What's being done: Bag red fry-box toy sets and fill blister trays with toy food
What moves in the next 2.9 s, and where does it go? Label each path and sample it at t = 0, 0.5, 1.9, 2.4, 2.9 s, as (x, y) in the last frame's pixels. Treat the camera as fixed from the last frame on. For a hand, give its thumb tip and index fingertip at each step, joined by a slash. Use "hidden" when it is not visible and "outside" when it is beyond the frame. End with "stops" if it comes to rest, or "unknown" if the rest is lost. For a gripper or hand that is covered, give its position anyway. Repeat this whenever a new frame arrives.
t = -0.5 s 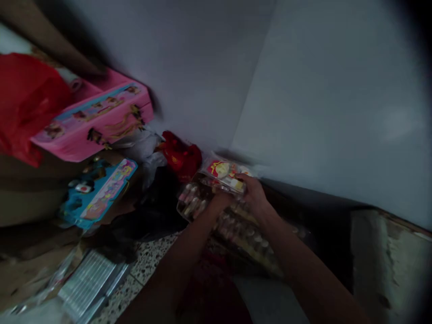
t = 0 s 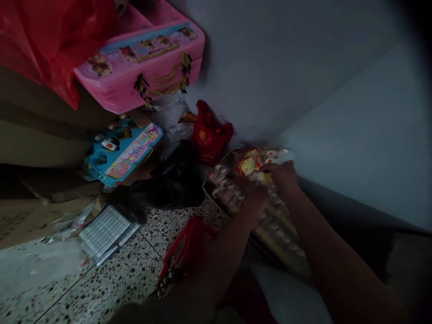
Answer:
bagged red fry-box toy set: hidden (257, 164) (244, 169) hidden hidden

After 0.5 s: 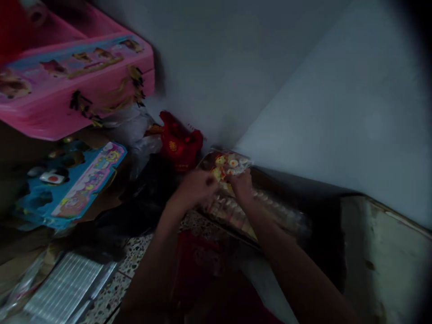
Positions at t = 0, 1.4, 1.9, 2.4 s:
bagged red fry-box toy set: (228, 167) (218, 174) hidden hidden
right hand: (226, 174)/(236, 169) (214, 174)/(227, 166) unknown

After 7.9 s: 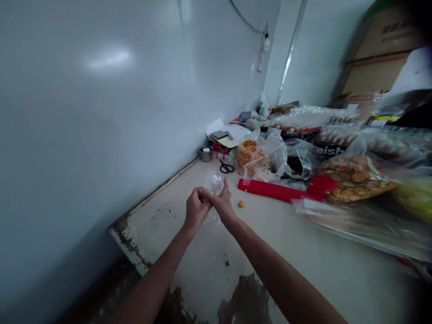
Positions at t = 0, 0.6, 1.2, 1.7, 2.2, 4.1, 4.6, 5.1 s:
thin stack of clear blister trays: (215, 191) (188, 223) (224, 253) (215, 257) (219, 242) (263, 264) stops
small orange toy food piece: (241, 204) (241, 204) (241, 204) (241, 204) (241, 204) hidden hidden (217, 175)
left hand: (212, 200)/(207, 191) (185, 240)/(178, 238) (150, 216)/(153, 212) (155, 223)/(155, 211) (186, 210)/(185, 204) (218, 167)/(218, 168) (217, 167)/(215, 168) (216, 177)/(215, 179)
right hand: (199, 195)/(219, 181) (172, 231)/(201, 196) (211, 239)/(223, 218) (198, 252)/(213, 223) (208, 259)/(219, 224) (267, 279)/(266, 248) unknown

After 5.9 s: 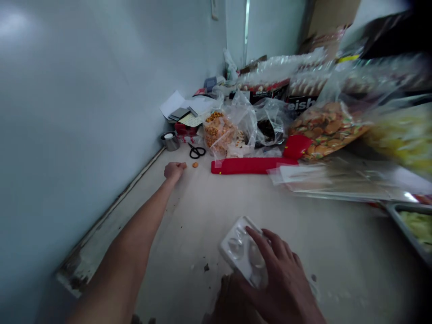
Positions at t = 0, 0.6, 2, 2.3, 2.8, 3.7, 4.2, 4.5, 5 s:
thin stack of clear blister trays: (246, 255) (172, 245) (201, 274) (195, 293) (177, 276) (176, 291) (165, 322) (152, 322) (218, 296)
left hand: (187, 165)/(184, 167) (142, 258)/(156, 254) (117, 250)/(113, 254) (148, 268)/(142, 241) (131, 280)/(141, 261) (154, 264)/(168, 262) (147, 285)/(165, 275) (141, 282)/(150, 281) (133, 266)/(131, 260)
right hand: (247, 269)/(247, 230) (159, 261)/(178, 211) (183, 259)/(191, 245) (172, 285)/(188, 245) (140, 297)/(175, 235) (160, 286)/(177, 249) (148, 314)/(159, 274) (132, 319)/(162, 264) (198, 281)/(219, 249)

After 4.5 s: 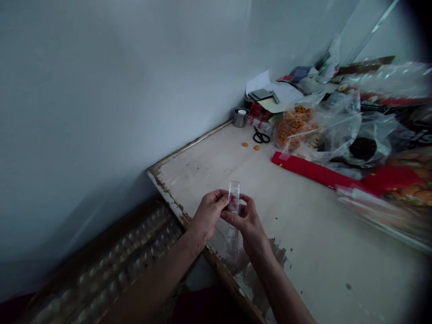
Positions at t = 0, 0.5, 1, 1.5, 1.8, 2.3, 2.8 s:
thin stack of clear blister trays: (233, 221) (276, 236) (267, 259) (268, 264) (270, 264) (276, 262) (332, 259)
left hand: (235, 195)/(234, 200) (214, 187)/(213, 183) (268, 227)/(264, 230) (268, 233)/(266, 236) (269, 230)/(269, 235) (276, 231)/(276, 234) (260, 213)/(256, 211)
right hand: (226, 211)/(236, 197) (269, 217)/(279, 212) (266, 235)/(257, 224) (272, 243)/(254, 228) (276, 242)/(255, 228) (281, 246)/(264, 228) (318, 245)/(331, 240)

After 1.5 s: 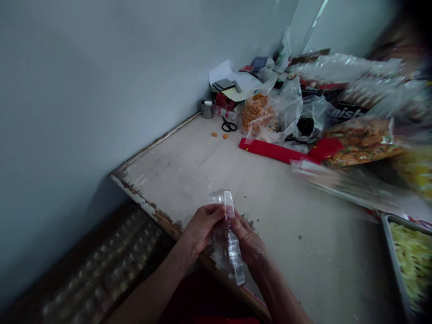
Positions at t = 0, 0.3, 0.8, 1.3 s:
thin stack of clear blister trays: (231, 237) (233, 236) (237, 233) (283, 220)
left hand: (228, 209)/(230, 213) (230, 207)/(232, 212) (236, 206)/(238, 210) (225, 195)/(223, 194)
right hand: (232, 217)/(221, 209) (236, 216)/(223, 209) (239, 218)/(228, 207) (272, 211)/(284, 205)

